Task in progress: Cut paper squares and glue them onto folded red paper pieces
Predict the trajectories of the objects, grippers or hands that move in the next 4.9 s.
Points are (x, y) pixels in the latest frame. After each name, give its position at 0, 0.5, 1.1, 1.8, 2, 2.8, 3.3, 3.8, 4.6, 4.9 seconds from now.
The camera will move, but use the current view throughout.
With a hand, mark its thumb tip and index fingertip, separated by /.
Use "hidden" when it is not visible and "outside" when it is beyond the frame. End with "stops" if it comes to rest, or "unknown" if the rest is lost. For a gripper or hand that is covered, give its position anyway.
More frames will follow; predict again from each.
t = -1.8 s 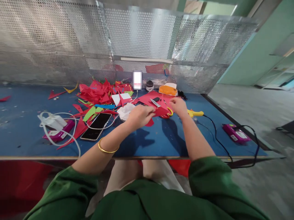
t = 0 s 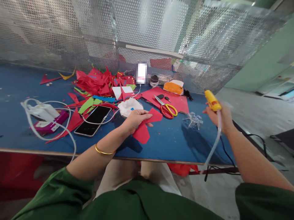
folded red paper piece: (145, 125) (143, 123) (142, 121) (143, 121) (143, 121) (142, 121) (143, 121) (143, 121) (143, 120) (141, 118)
yellow hot glue gun: (213, 101) (173, 102) (166, 116) (165, 115) (164, 115) (164, 115) (164, 114) (164, 114) (179, 103) (191, 110)
left hand: (155, 116)/(153, 117) (149, 111)/(150, 113) (147, 111)/(149, 110) (148, 111)/(150, 110) (148, 111)/(150, 110) (148, 111)/(150, 110) (148, 110)/(149, 110) (148, 110)/(149, 110) (148, 110)/(149, 110) (147, 107)/(147, 106)
right hand: (204, 108)/(206, 105) (170, 103)/(165, 107) (161, 121)/(161, 123) (160, 121)/(163, 124) (161, 121)/(163, 124) (160, 121)/(163, 124) (160, 121)/(164, 124) (160, 121)/(164, 125) (177, 107)/(177, 113) (191, 117)/(193, 113)

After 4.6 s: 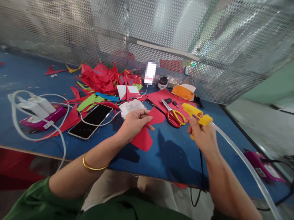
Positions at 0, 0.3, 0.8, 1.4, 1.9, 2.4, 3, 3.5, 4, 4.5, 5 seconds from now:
folded red paper piece: (147, 129) (145, 126) (121, 104) (117, 106) (117, 108) (119, 110) (134, 128) (137, 131) (137, 134) stops
yellow hot glue gun: (197, 115) (206, 122) (203, 127) stops
small blue paper square: hidden hidden hidden hidden hidden hidden (153, 116) (153, 119) (152, 121) (150, 122) (156, 121)
left hand: (154, 117)/(155, 117) (154, 114)/(153, 112) (126, 92)/(125, 90) (119, 95)/(117, 93) (121, 96)/(119, 95) (124, 98)/(123, 97) (145, 120)/(147, 119) (147, 123)/(144, 115) (149, 124)/(148, 124) (150, 123)/(147, 124) (150, 125)/(148, 125)
right hand: (189, 118)/(188, 124) (202, 128)/(204, 124) (206, 121)/(204, 117) (139, 110)/(137, 112) (135, 110)/(135, 112) (139, 107)/(138, 107) (154, 115)/(155, 116) (154, 119)/(154, 122) (154, 121)/(151, 124) (154, 120)/(154, 121) (156, 120)/(158, 122)

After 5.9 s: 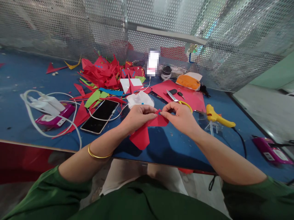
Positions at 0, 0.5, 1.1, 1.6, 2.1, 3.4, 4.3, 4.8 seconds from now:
folded red paper piece: (145, 128) (144, 128) (144, 129) (144, 130) (145, 127) (144, 119) stops
yellow hot glue gun: (216, 117) (216, 117) (216, 117) (216, 117) (216, 117) (179, 110) (172, 119) (171, 119)
small blue paper square: (159, 112) (159, 112) (158, 114) (158, 114) (159, 112) (152, 101) (151, 99) (151, 98)
left hand: (158, 116)/(160, 115) (159, 115)/(158, 115) (159, 117)/(158, 117) (160, 117)/(159, 117) (160, 118)/(158, 118) (154, 108)/(153, 106) stops
right hand: (162, 112)/(163, 114) (161, 113)/(162, 114) (159, 114)/(161, 110) (159, 114)/(161, 111) (188, 103)/(186, 97) (173, 116)/(175, 112) (166, 122)/(172, 125) (164, 122)/(172, 125)

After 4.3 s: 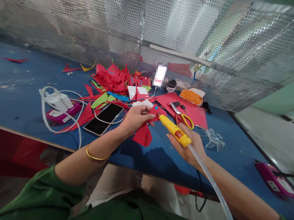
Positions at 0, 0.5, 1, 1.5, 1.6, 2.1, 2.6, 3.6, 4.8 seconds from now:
yellow hot glue gun: (175, 131) (175, 131) (175, 130) (174, 130) (174, 130) (175, 131) (175, 131) (175, 133) (216, 124)
right hand: (168, 133)/(174, 137) (167, 133)/(174, 137) (168, 132)/(176, 138) (168, 132)/(176, 138) (168, 132)/(176, 138) (168, 133)/(176, 137) (167, 133)/(176, 138) (167, 134)/(176, 140) (203, 129)/(212, 132)

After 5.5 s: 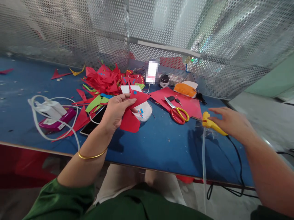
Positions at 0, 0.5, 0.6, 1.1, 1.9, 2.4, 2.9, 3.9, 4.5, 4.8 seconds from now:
folded red paper piece: (131, 112) (126, 110) (126, 110) (130, 113) (131, 112) (131, 115) (141, 127) (146, 132) stops
small blue paper square: (135, 93) (127, 91) (127, 91) (133, 94) (134, 95) (136, 96) (153, 112) (158, 117) stops
small blue paper square: hidden hidden hidden hidden hidden (150, 103) (162, 111) (161, 121) (159, 124) (158, 123)
left hand: (138, 100)/(137, 98) (131, 97)/(130, 95) (131, 97)/(130, 95) (137, 100)/(136, 99) (139, 101)/(136, 100) (140, 102)/(138, 101) (153, 118)/(153, 117) (159, 125)/(156, 126) stops
right hand: (207, 115)/(208, 109) (144, 110)/(143, 112) (143, 111)/(143, 112) (142, 109)/(142, 111) (141, 106)/(141, 108) (150, 102)/(149, 105) (163, 113)/(164, 116) (164, 119)/(163, 122) (164, 119)/(162, 122) (162, 121)/(162, 123)

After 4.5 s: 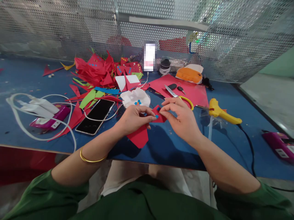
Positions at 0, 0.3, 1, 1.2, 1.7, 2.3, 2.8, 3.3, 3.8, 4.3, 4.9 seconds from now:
small blue paper square: (157, 117) (157, 116) (164, 115) (163, 116) (159, 117) (158, 117) (157, 117) (157, 118) (158, 118) (157, 115) (155, 110)
left hand: (158, 118)/(155, 119) (158, 117)/(155, 118) (157, 118)/(154, 117) (156, 118)/(153, 110) (156, 118)/(154, 121) (157, 119)/(154, 122) (158, 118)/(152, 122) (157, 119)/(153, 123) (158, 120)/(153, 124) (156, 116)/(152, 119) (156, 110)/(153, 114)
right hand: (163, 111)/(161, 114) (160, 113)/(161, 115) (165, 112)/(166, 115) (163, 114)/(165, 117) (160, 115)/(161, 118) (160, 115)/(161, 118) (159, 115)/(161, 117) (158, 117)/(160, 112) (158, 119)/(158, 113) (192, 102)/(191, 95) (219, 117)/(219, 115)

